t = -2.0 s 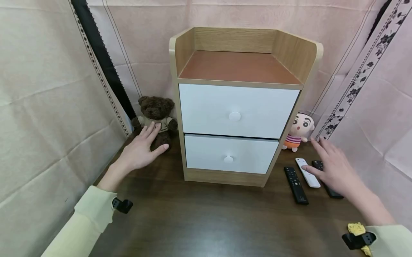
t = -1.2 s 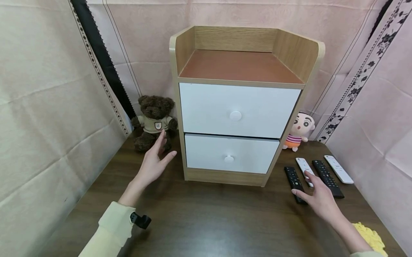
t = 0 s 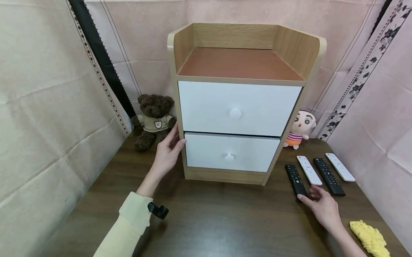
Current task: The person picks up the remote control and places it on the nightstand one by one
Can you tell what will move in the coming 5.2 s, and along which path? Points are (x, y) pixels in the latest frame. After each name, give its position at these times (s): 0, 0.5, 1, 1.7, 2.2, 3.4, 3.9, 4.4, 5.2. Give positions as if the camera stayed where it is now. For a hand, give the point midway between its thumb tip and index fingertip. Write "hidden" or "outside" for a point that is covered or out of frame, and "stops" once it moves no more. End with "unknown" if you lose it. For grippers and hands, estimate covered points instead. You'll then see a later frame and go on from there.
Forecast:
black remote with green button: (297, 183) (297, 183) (297, 183) (298, 183) (299, 183) (312, 165) (329, 150) (335, 142) (326, 126)
right hand: (303, 191) (300, 194) (299, 195) (304, 194) (306, 194) (320, 178) (335, 167) (341, 162) (334, 149)

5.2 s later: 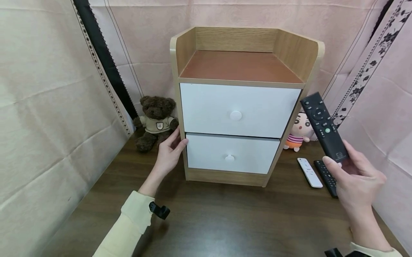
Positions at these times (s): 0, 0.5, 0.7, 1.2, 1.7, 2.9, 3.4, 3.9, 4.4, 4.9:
black remote with green button: (324, 127) (309, 107) (296, 100) (267, 71) (240, 60) (210, 58) (209, 61) (203, 62) stops
right hand: (333, 150) (319, 128) (307, 120) (278, 92) (247, 74) (213, 68) (212, 72) (200, 72) (208, 62) (259, 70)

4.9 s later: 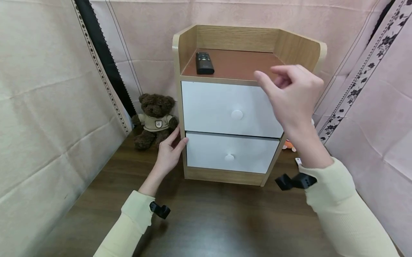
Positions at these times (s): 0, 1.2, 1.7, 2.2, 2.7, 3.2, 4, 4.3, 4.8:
white remote control: (299, 162) (299, 162) (299, 162) (299, 162) (299, 162) (299, 162) (310, 173) (311, 174) (314, 172)
right hand: (262, 70) (323, 140) (319, 157) (315, 170) (315, 179) (311, 180) (312, 182) (316, 181) (322, 179)

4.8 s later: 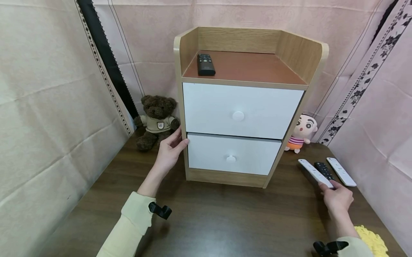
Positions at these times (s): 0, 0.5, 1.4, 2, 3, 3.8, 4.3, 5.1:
white remote control: (315, 173) (318, 166) (327, 148) (330, 137) (290, 97) (250, 56) (237, 52) (232, 63)
right hand: (325, 181) (325, 175) (339, 162) (341, 152) (306, 113) (259, 65) (242, 58) (234, 66)

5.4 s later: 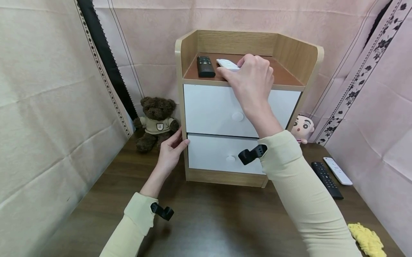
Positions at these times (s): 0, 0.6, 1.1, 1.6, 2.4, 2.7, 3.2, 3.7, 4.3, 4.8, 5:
right hand: (227, 69) (226, 67) (260, 64) (302, 97) (332, 151) (338, 169) (335, 180) (335, 186) (332, 189) (330, 190) (328, 189)

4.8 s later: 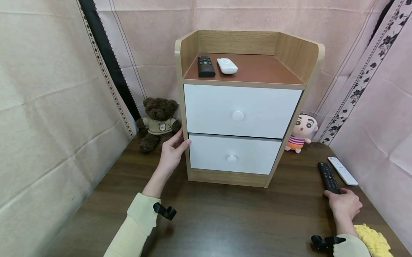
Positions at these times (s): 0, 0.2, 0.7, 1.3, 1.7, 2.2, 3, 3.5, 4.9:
black remote with number pad: (329, 178) (328, 179) (329, 180) (329, 176) (334, 168) (334, 159) (332, 142) (328, 132) (279, 66)
right hand: (334, 190) (332, 190) (334, 190) (334, 183) (341, 181) (344, 174) (347, 161) (343, 151) (292, 86)

